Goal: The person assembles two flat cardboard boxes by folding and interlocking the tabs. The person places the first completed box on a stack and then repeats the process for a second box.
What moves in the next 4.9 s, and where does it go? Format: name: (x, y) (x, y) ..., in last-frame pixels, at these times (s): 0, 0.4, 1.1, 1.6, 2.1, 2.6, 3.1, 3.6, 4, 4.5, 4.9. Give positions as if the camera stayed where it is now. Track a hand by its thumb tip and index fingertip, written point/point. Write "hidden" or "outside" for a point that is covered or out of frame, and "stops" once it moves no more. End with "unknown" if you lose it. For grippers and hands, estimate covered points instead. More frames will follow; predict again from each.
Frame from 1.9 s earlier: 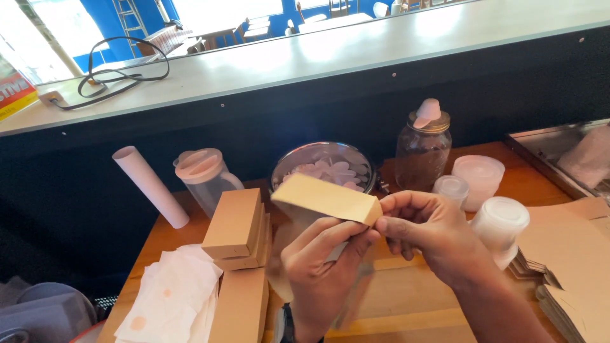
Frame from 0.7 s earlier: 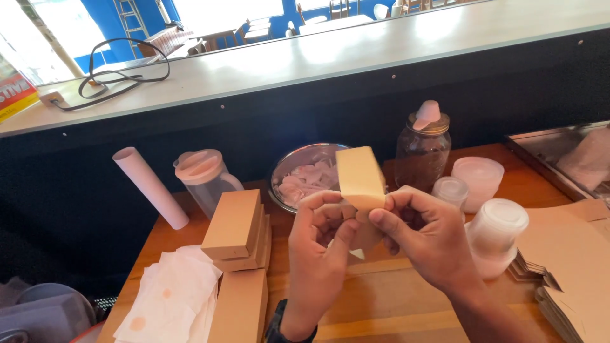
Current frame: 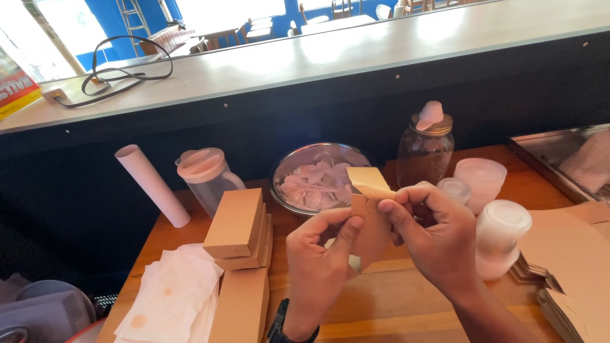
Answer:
folded brown cardboard box: (369, 210) (360, 208) (357, 205) (355, 222) (341, 223) (327, 213) (331, 208) (331, 197) (338, 208) (342, 208) (347, 196)
left hand: (361, 221)/(360, 215) (357, 219)/(354, 207) (357, 219)/(350, 205) (349, 212)/(342, 207) (321, 202)/(310, 195) (325, 205)/(316, 201) (350, 223)/(341, 203) (357, 223)/(349, 210) (353, 220)/(346, 204) (358, 221)/(351, 209) (360, 221)/(347, 199)
right hand: (385, 204)/(394, 206) (377, 208)/(387, 214) (371, 214)/(377, 223) (357, 240)/(390, 218) (378, 230)/(363, 218) (361, 243)/(351, 223) (367, 224)/(370, 222) (366, 224)/(374, 215) (376, 217)/(380, 219) (376, 214)/(380, 214) (374, 214)/(385, 208)

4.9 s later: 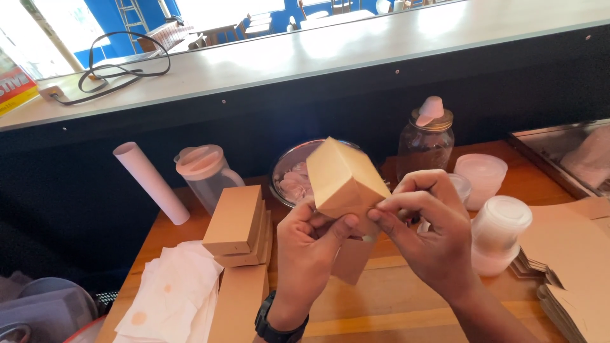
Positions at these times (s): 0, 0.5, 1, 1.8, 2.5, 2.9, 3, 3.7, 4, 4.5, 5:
folded brown cardboard box: (346, 192) (365, 192) (361, 219) (354, 251) (360, 250) (364, 238) (365, 238) (359, 262) (358, 262) (358, 260) (367, 268)
left hand: (359, 218)/(346, 195) (358, 234)/(375, 257) (288, 263)/(291, 218) (357, 284)/(338, 231) (369, 294)/(317, 235) (352, 276)/(323, 232) (350, 279)/(325, 231) (344, 268)/(338, 252) (328, 262)/(328, 238) (324, 261)/(321, 230) (357, 278)/(344, 238)
right hand: (373, 210)/(384, 204) (447, 160)/(418, 136) (425, 192)/(405, 184) (357, 250)/(372, 209) (392, 228)/(395, 214) (407, 229)/(398, 219) (408, 229)/(401, 219) (373, 251)/(383, 224) (380, 247)/(391, 225) (385, 244)/(391, 220) (384, 251)/(382, 223)

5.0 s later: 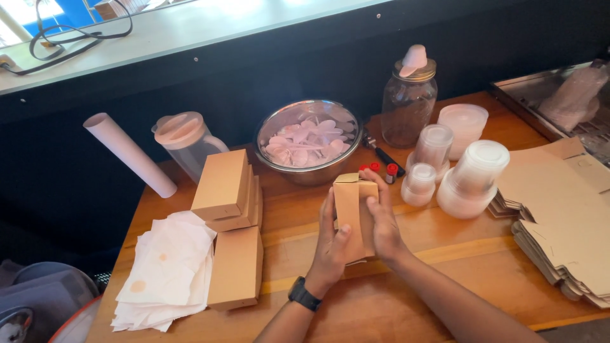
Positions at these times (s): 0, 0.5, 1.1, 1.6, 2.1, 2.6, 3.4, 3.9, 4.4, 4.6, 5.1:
folded brown cardboard box: (355, 216) (353, 218) (344, 201) (350, 201) (338, 196) (341, 190) (360, 203) (275, 270) (225, 268) (223, 266) (222, 260)
left hand: (346, 225)/(332, 191) (347, 226)/(330, 190) (339, 223)/(333, 186) (361, 240)/(339, 189) (351, 234)/(332, 187) (324, 211)/(309, 189) (364, 243)/(322, 198) (286, 321)/(249, 305) (245, 300)/(211, 296) (242, 298)/(209, 292) (327, 251)/(325, 250)
right hand: (371, 199)/(368, 174) (386, 203)/(371, 169) (341, 228)/(347, 181) (353, 209)/(344, 194) (346, 209)/(352, 183) (354, 204)/(363, 183) (383, 188)/(370, 184) (340, 220)/(313, 237) (332, 227)/(320, 232) (329, 233)/(319, 234) (343, 220)/(346, 245)

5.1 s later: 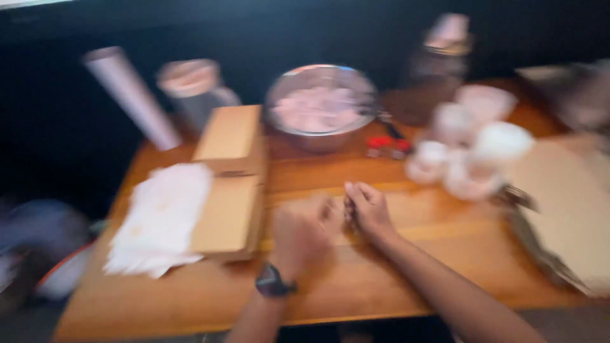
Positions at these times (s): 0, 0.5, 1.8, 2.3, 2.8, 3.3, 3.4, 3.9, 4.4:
flat brown cardboard box blank: (572, 219) (572, 219) (419, 213) (377, 231) (366, 218) (374, 220) stops
left hand: (332, 211)/(330, 209) (344, 194)/(341, 179) (337, 199)/(361, 166) (341, 181)/(341, 158) (317, 171)/(317, 170) (330, 174)/(327, 171) stops
right hand: (349, 185)/(350, 210) (563, 205)/(565, 202) (387, 228)/(391, 218) (347, 146)/(344, 138) (340, 166)/(350, 149) (337, 173)/(338, 168) stops

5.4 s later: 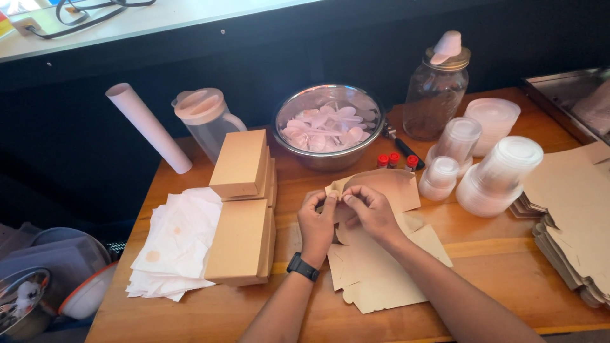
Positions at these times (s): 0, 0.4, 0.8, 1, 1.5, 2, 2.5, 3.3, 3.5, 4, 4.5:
left hand: (334, 195)/(336, 196) (333, 194)/(336, 195) (333, 194)/(336, 197) (327, 194)/(336, 196) (332, 196)/(336, 197) (333, 198)/(335, 198) (334, 198)/(335, 199) (346, 202)/(342, 195) (346, 203)/(340, 195) (341, 209)/(336, 179) (340, 204)/(342, 191)
right hand: (346, 195)/(343, 195) (346, 194)/(343, 196) (346, 195)/(342, 197) (344, 199)/(345, 196) (347, 198)/(345, 193) (345, 200)/(345, 194) (345, 201)/(344, 196) (346, 195)/(345, 192) (346, 195)/(344, 193) (344, 198)/(342, 195) (340, 205)/(337, 207)

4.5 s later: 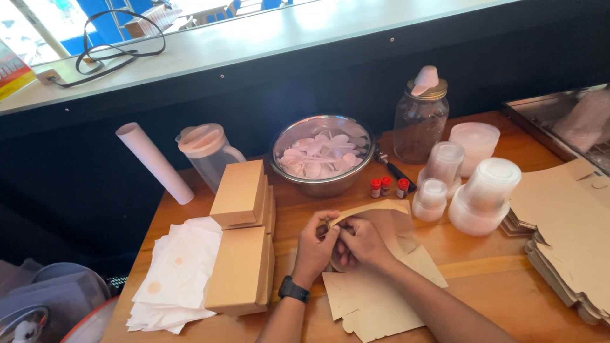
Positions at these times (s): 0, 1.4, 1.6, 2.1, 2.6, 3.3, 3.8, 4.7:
left hand: (334, 229)/(336, 216) (328, 226)/(330, 208) (324, 222)/(328, 206) (330, 226)/(333, 210) (332, 227)/(335, 211) (327, 224)/(318, 206) (331, 226)/(318, 208) (312, 222)/(313, 216)
right hand: (335, 229)/(333, 231) (336, 223)/(337, 228) (331, 223)/(331, 228) (331, 225)/(337, 239) (333, 224)/(335, 231) (339, 222)/(335, 218) (342, 220)/(337, 218) (377, 204)/(374, 182)

